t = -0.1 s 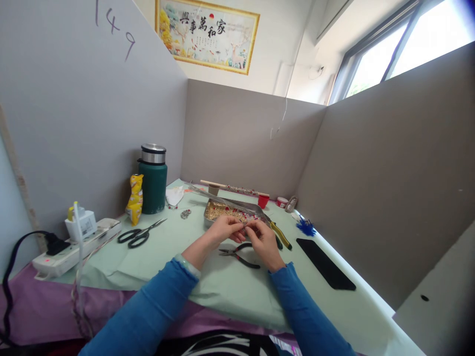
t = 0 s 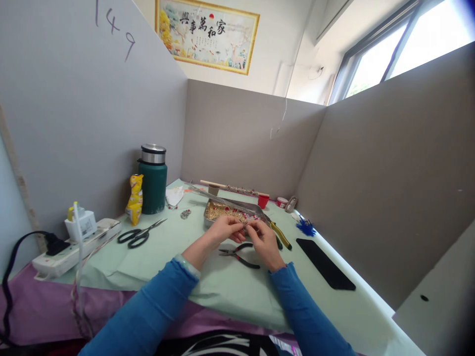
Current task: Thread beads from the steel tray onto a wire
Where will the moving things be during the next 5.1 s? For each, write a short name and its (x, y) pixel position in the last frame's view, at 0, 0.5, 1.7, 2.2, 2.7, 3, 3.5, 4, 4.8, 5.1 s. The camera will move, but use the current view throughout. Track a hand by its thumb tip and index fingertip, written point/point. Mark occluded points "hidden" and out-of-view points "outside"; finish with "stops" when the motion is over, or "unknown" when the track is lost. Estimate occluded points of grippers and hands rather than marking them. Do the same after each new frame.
left hand: (249, 225)/(246, 230) (247, 228)/(245, 230) (246, 225)/(245, 227) (247, 227)/(244, 230) (248, 226)/(245, 228) (247, 225)/(246, 228) (249, 229)/(247, 231) (247, 234)/(247, 234) (247, 231)/(243, 232) (239, 222)/(238, 225)
right hand: (249, 227)/(246, 229) (251, 225)/(249, 229) (255, 224)/(251, 226) (250, 228)/(249, 231) (253, 225)/(251, 228) (252, 226)/(250, 228) (253, 226)/(251, 229) (252, 225)/(252, 230) (257, 222)/(255, 223) (247, 241)/(246, 242)

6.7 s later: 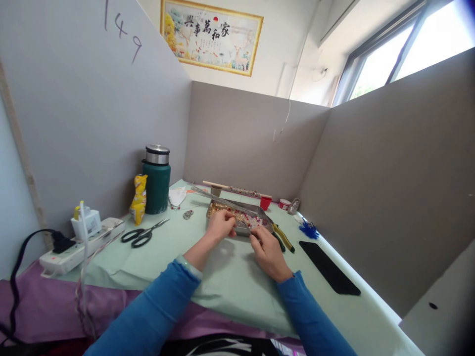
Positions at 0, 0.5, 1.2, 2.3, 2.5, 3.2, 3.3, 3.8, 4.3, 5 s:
right hand: (252, 237)/(249, 238) (251, 235)/(249, 234) (251, 237)/(249, 236) (253, 236)/(250, 228) (253, 235)/(250, 228) (253, 236)/(249, 229) (253, 236)/(249, 229) (253, 236)/(249, 230) (252, 236)/(248, 231) (259, 233)/(257, 226)

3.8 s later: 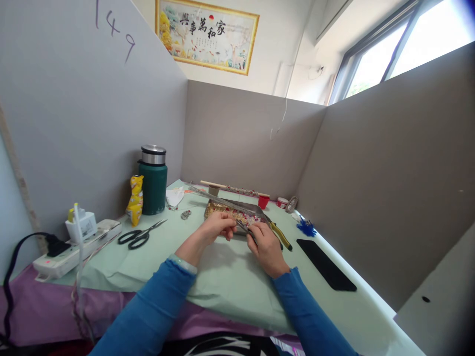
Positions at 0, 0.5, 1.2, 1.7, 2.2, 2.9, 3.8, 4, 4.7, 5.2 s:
dark-handled needle-nose pliers: (248, 230) (247, 230) (252, 227) (249, 229) (248, 229) (249, 229) (240, 246) (235, 254) (242, 256) (242, 256)
thin beaded wire: (236, 221) (236, 219) (232, 214) (236, 220) (235, 222) (235, 222) (229, 214) (234, 219) (247, 228) (248, 229)
left hand: (237, 224)/(235, 226) (237, 222)/(235, 223) (231, 219)/(231, 218) (233, 223)/(235, 224) (235, 226)/(236, 226) (237, 226)/(236, 228) (232, 216)/(229, 218) (235, 220)/(233, 221) (247, 231)/(245, 237) (250, 235)/(245, 241)
right hand: (250, 235)/(246, 229) (250, 235)/(246, 230) (257, 232)/(254, 225) (251, 233)/(249, 226) (251, 233)/(248, 227) (252, 234)/(247, 229) (243, 249)/(241, 246) (238, 252)/(239, 251) (252, 229)/(248, 232) (252, 229)/(250, 236)

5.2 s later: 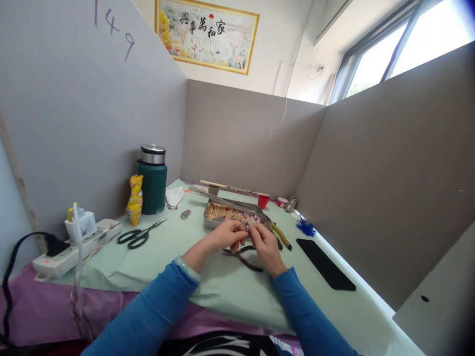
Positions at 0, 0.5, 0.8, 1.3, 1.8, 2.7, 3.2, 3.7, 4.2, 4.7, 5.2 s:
left hand: (250, 234)/(244, 240) (250, 226)/(246, 235) (250, 227)/(245, 232) (245, 221)/(240, 231) (246, 235)/(246, 240) (246, 227)/(245, 232) (246, 226)/(243, 228) (248, 225)/(245, 228) (247, 226)/(245, 229) (247, 230)/(246, 236) (247, 228)/(245, 233)

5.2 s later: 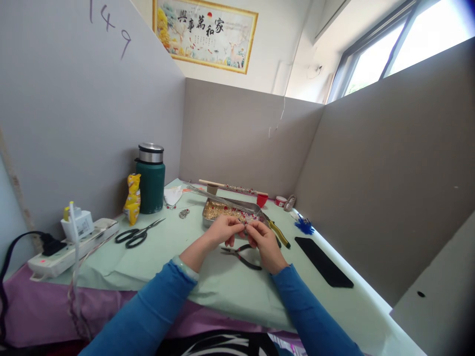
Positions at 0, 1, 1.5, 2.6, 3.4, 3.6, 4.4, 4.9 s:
thin beaded wire: (245, 225) (245, 227) (244, 228) (244, 226) (243, 229) (244, 228) (236, 219) (235, 215)
left hand: (246, 227)/(243, 232) (246, 229)/(243, 235) (248, 230)/(244, 236) (245, 229)/(243, 231) (246, 231)/(245, 234) (246, 232)/(244, 235) (239, 216)/(236, 223) (236, 215)/(235, 223)
right hand: (249, 226)/(247, 230) (248, 227)/(247, 229) (247, 228)/(247, 230) (246, 229)/(247, 230) (245, 230)/(246, 231) (246, 230)/(246, 231) (241, 259)/(243, 249) (244, 253)/(247, 253)

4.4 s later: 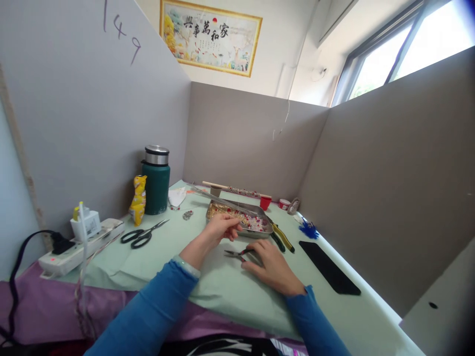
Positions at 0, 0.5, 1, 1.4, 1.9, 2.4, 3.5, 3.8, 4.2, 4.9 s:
dark-handled needle-nose pliers: (242, 256) (243, 254) (245, 237) stops
right hand: (245, 262)/(246, 252) (247, 256)/(250, 256) (246, 235)/(243, 243) stops

